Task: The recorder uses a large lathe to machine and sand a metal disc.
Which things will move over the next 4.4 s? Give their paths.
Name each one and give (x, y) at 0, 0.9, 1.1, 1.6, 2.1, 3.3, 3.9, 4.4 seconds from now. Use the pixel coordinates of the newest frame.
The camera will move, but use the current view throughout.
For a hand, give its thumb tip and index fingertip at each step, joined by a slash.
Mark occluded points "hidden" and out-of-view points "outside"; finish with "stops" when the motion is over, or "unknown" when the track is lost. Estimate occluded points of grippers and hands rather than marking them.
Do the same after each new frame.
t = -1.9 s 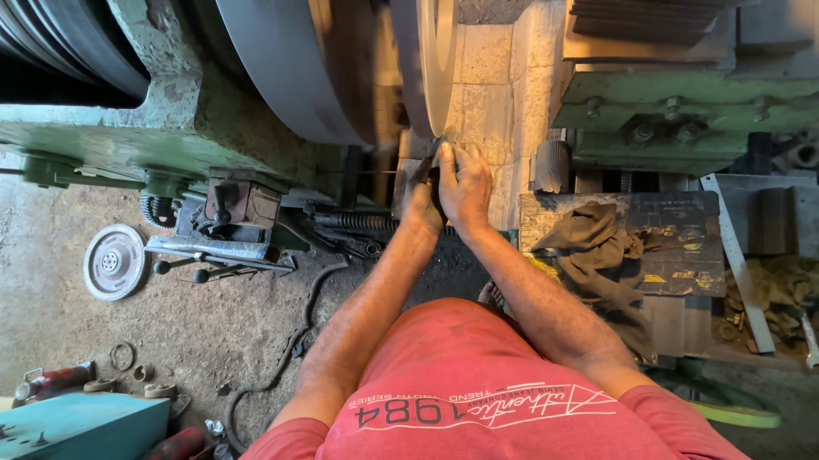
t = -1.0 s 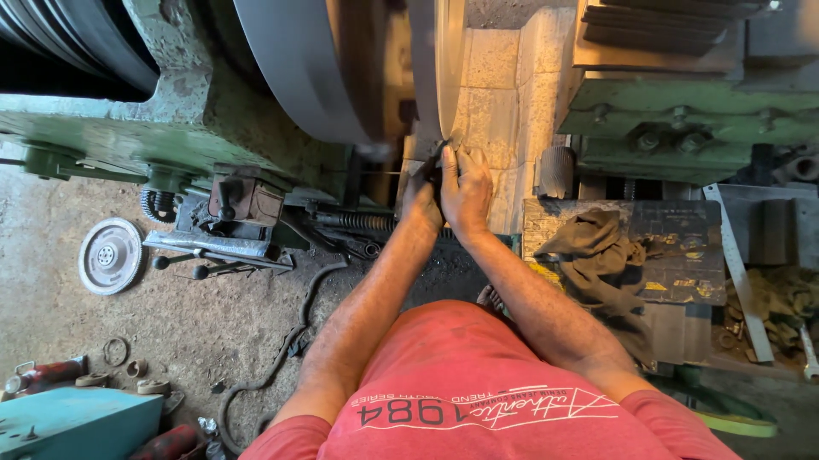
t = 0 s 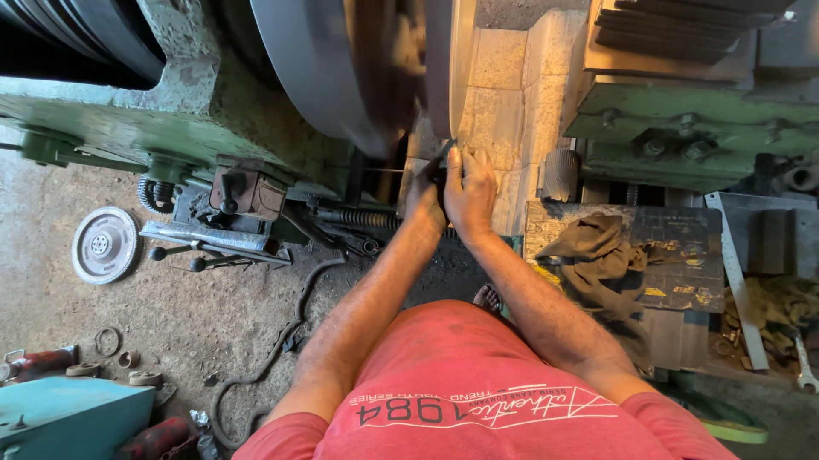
right hand: (453, 151)/(453, 162) (452, 152)/(456, 157) (451, 151)/(456, 149) (453, 153)/(459, 141) (451, 152)/(458, 143) (450, 154)/(451, 157) stops

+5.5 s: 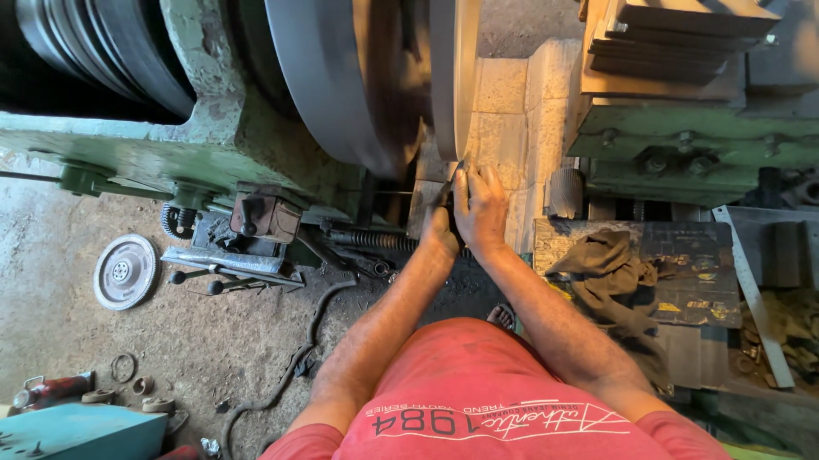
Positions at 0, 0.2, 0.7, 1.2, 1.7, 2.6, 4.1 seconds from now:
small round grinding wheel: (459, 167) (454, 176) (467, 202) (474, 196) (487, 193) (460, 174) (461, 176)
left hand: (447, 183)/(461, 173) (447, 185)/(459, 177) (376, 246)/(379, 238) (251, 208)/(237, 201) (258, 224)/(260, 203) (448, 185)/(464, 178) (446, 184)/(460, 176)
right hand: (459, 174)/(463, 181) (464, 183)/(465, 182) (486, 204)/(478, 203) (489, 204)/(479, 203) (503, 205)/(491, 206) (465, 182)/(470, 191) (467, 182)/(469, 190)

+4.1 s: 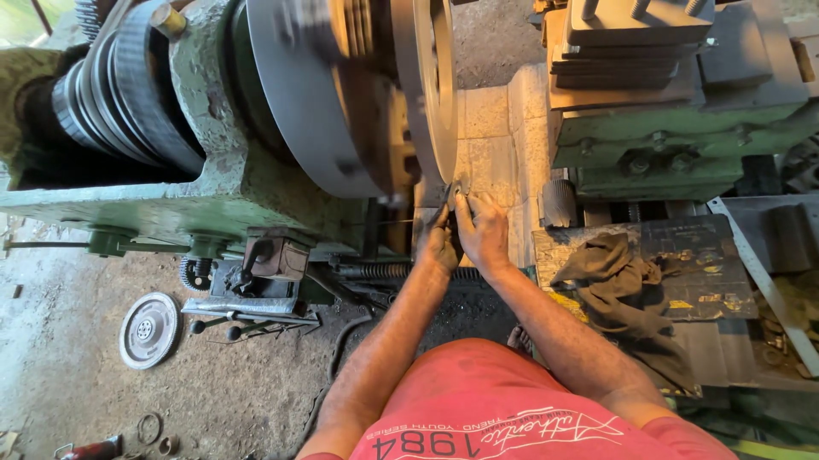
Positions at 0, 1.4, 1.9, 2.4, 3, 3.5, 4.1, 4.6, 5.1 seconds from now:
small round grinding wheel: (454, 193) (455, 192) (453, 192) (488, 203) (510, 202) (522, 207) (638, 212) (631, 221) (624, 213)
lathe chuck with metal ring disc: (358, 89) (358, 89) (358, 89) (390, 80) (425, 64) (430, 51) (428, 60) (422, 69) (393, 70)
left hand: (444, 203)/(456, 194) (441, 205)/(450, 198) (441, 207)/(449, 200) (451, 185)/(425, 152) (457, 161)/(416, 108) (440, 168)/(409, 109) (442, 165)/(399, 115) (476, 158)/(425, 122) (460, 170)/(415, 148)
right hand: (458, 197)/(461, 205) (457, 198)/(462, 207) (457, 200)/(461, 209) (495, 208)/(488, 214) (511, 210)/(503, 217) (520, 214)/(514, 220) (631, 225)/(625, 227) (642, 229)/(641, 227) (633, 221)/(632, 218)

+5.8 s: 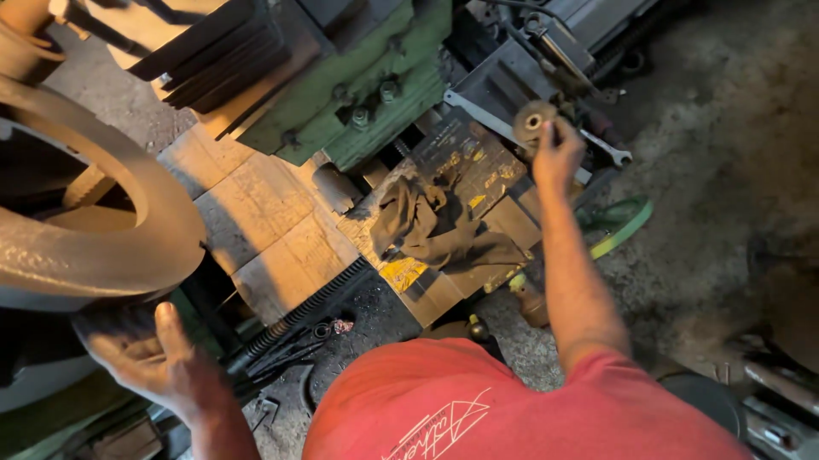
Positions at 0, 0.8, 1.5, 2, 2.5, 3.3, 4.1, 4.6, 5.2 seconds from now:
small round grinding wheel: (534, 124) (546, 127) (557, 130) stops
lathe chuck with metal ring disc: (70, 256) outside (94, 238) stops
left hand: (173, 311)/(101, 311) (173, 313)/(98, 316) (179, 362)/(159, 349) (309, 365)/(304, 344) (351, 372)/(347, 348) (386, 375)/(387, 354) (315, 411)/(310, 396) (307, 404)/(301, 388) (367, 360)/(371, 338)
right hand: (543, 123)/(548, 118) (474, 168)/(472, 154) (375, 246)/(365, 234) (391, 297)/(379, 285) (429, 324)/(422, 308) (466, 328)/(459, 314) (341, 358)/(330, 352) (353, 358)/(341, 350) (451, 322)/(444, 310)

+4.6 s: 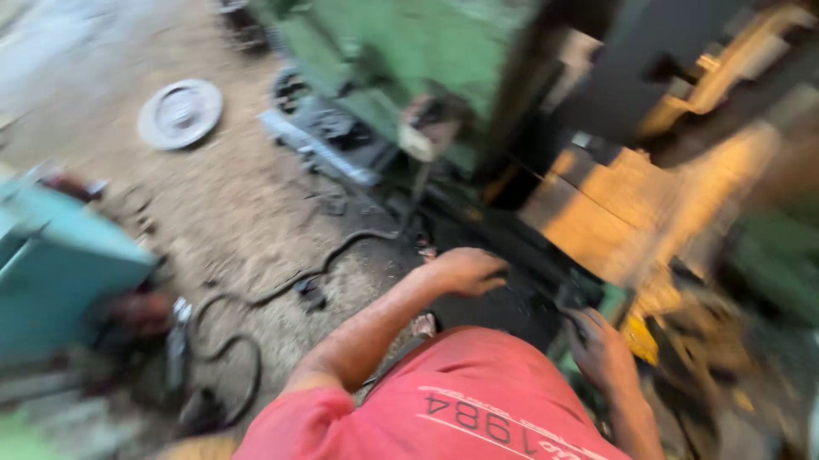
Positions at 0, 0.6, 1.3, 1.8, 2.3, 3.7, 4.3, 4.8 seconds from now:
left hand: (495, 287)/(497, 273) (576, 342)/(591, 338) (574, 334)/(580, 324) (575, 331)/(581, 323) (565, 323)/(573, 314) (655, 310)/(657, 301) (626, 301)/(640, 289) (683, 278)/(672, 278)
right hand: (563, 324)/(561, 309) (645, 420)/(653, 409) (752, 440)/(756, 433) outside outside (760, 352)/(762, 342) (656, 328)/(669, 309) (713, 342)/(726, 324)

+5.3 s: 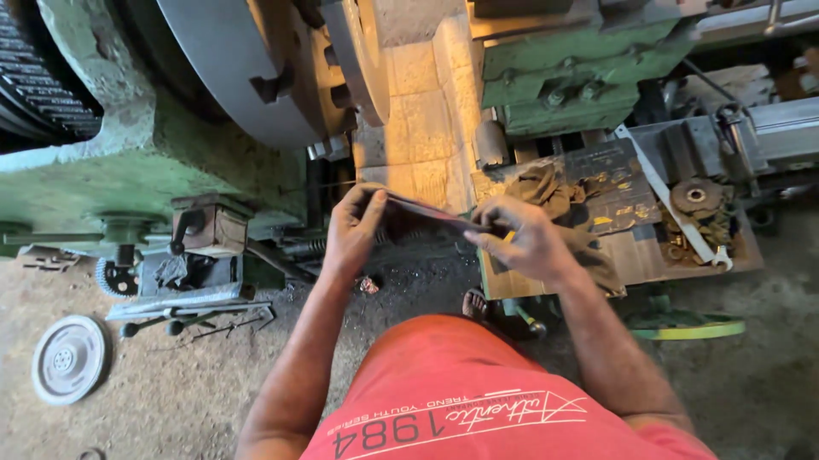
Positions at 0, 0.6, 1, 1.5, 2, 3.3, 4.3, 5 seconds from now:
dark reddish rag: (427, 220) (408, 241) (393, 236) (433, 234) (454, 214) (426, 252) (459, 242) (508, 269)
left hand: (387, 195)/(394, 197) (364, 208)/(371, 206) (376, 204)/(387, 188) (411, 220)/(397, 184) (406, 224)/(411, 228) (413, 205)/(413, 188) (391, 190)/(407, 173) (448, 196)/(441, 159)
right hand: (473, 233)/(487, 223) (453, 230)/(451, 225) (412, 260)/(409, 209) (432, 237)/(427, 223) (497, 169)/(488, 163) (431, 244)/(409, 214) (425, 231)/(418, 163) (452, 221)/(454, 207)

